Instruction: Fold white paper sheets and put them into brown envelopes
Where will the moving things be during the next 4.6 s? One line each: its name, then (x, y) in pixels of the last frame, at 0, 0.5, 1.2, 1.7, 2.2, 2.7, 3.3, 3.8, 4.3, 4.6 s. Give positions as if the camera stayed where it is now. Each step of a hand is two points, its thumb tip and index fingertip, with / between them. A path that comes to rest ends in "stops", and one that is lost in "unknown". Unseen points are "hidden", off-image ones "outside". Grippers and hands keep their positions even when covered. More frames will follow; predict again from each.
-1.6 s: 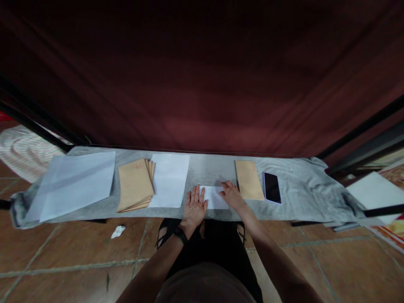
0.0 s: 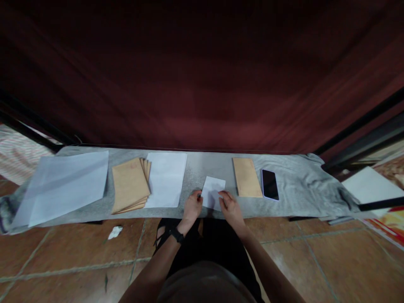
left hand: (201, 199)/(204, 194) (203, 202)/(205, 198) (206, 203)/(208, 199) (219, 198)/(216, 186) (216, 194)/(212, 182) (216, 201)/(219, 191) (217, 205)/(219, 194) (216, 205)/(218, 193) (214, 201)/(215, 189) (217, 194)/(217, 183)
right hand: (221, 200)/(217, 194) (209, 193)/(205, 186) (211, 200)/(211, 189) (216, 202)/(212, 189) (217, 201)/(217, 190) (220, 203)/(220, 191) (220, 204)/(220, 191) stops

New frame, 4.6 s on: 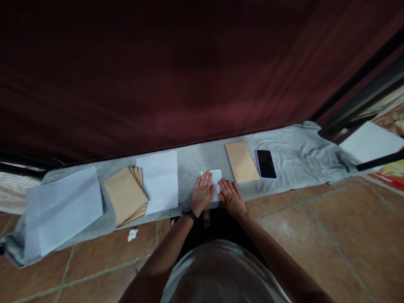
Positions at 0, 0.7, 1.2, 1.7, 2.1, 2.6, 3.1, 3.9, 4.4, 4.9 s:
folded white paper sheet: (213, 185) (213, 185) (212, 186) (212, 185) (209, 192) (203, 179) (210, 186) stops
brown envelope: (125, 194) (125, 194) (125, 194) (125, 194) (125, 194) (125, 194) (125, 194) (125, 194) (117, 194) (139, 189)
left hand: (214, 186)/(212, 174) (209, 185)/(206, 174) (203, 182)/(201, 172) (204, 185)/(207, 184) (202, 187)/(203, 189) (189, 184)/(193, 183) (193, 200)/(203, 192) (174, 198)/(172, 187) (126, 207)/(101, 209) unknown
right hand: (220, 195)/(220, 182) (216, 192)/(217, 180) (220, 194)/(220, 181) (220, 194)/(220, 181) (218, 182)/(219, 173) (216, 176)/(218, 176) (226, 182)/(222, 182) (207, 201)/(203, 189) stops

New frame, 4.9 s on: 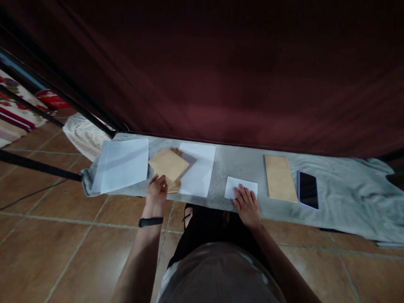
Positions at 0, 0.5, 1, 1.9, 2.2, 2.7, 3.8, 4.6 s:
brown envelope: (179, 168) (199, 171) stops
right hand: (235, 201)/(235, 189) (235, 200)/(235, 189) (240, 201)/(238, 188) (246, 201)/(249, 188) (233, 192)/(233, 182) (244, 199)/(250, 186) (246, 209)/(250, 196) (244, 205)/(247, 192)

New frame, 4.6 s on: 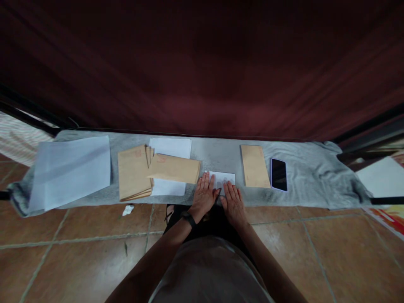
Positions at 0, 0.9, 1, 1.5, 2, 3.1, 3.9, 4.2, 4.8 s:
left hand: (217, 190)/(213, 176) (212, 198)/(215, 184) (213, 199)/(214, 184) (211, 203)/(210, 186) (191, 187)/(191, 165) (194, 186)/(196, 158) (193, 190)/(196, 161) (192, 189)/(196, 163) (192, 189)/(197, 165)
right hand: (222, 199)/(224, 186) (214, 192)/(215, 180) (215, 192)/(216, 180) (220, 191)/(226, 178) (220, 191)/(226, 178) (219, 191)/(226, 178) (212, 187)/(213, 176) (218, 187)/(222, 175) unknown

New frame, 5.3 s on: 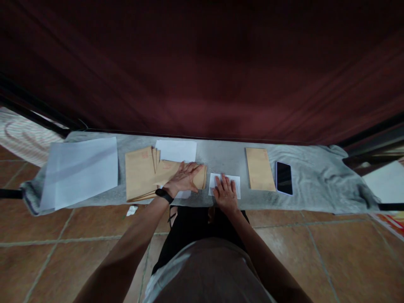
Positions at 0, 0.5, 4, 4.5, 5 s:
brown envelope: (181, 174) (182, 174) (205, 204) (190, 193) (188, 192)
left hand: (198, 190)/(203, 166) (199, 189)/(202, 162) (201, 211)/(219, 198) (194, 202)/(197, 179) (193, 203)/(195, 181)
right hand: (214, 189)/(217, 177) (221, 187)/(221, 176) (205, 194)/(205, 188) (240, 191)/(243, 185) (238, 192)/(246, 186)

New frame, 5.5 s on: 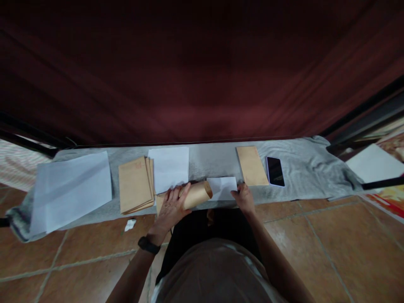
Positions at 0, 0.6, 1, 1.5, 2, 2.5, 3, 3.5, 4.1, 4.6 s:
folded white paper sheet: (223, 189) (225, 187) (224, 193) (225, 193) (221, 194) (224, 191) (226, 191) (231, 188) (226, 193) hidden
brown envelope: (184, 197) (184, 197) (183, 199) (184, 199) (190, 198) (199, 198) (201, 197) (204, 191) (214, 174) (217, 173)
left hand: (189, 207)/(189, 185) (190, 209)/(189, 185) (190, 211)/(189, 186) (190, 211)/(189, 186) (195, 211)/(195, 186) (204, 212)/(205, 186) (204, 210)/(207, 186) (204, 205)/(208, 181) (223, 199)/(206, 186) (216, 195)/(207, 184)
right hand: (234, 192)/(236, 189) (237, 189)/(236, 189) (238, 192)/(238, 197) (239, 194)/(239, 200) (230, 195)/(231, 202) (220, 197)/(219, 201) (226, 196)/(224, 197) (227, 194)/(228, 193) (224, 191)/(224, 191) (221, 193)/(222, 194)

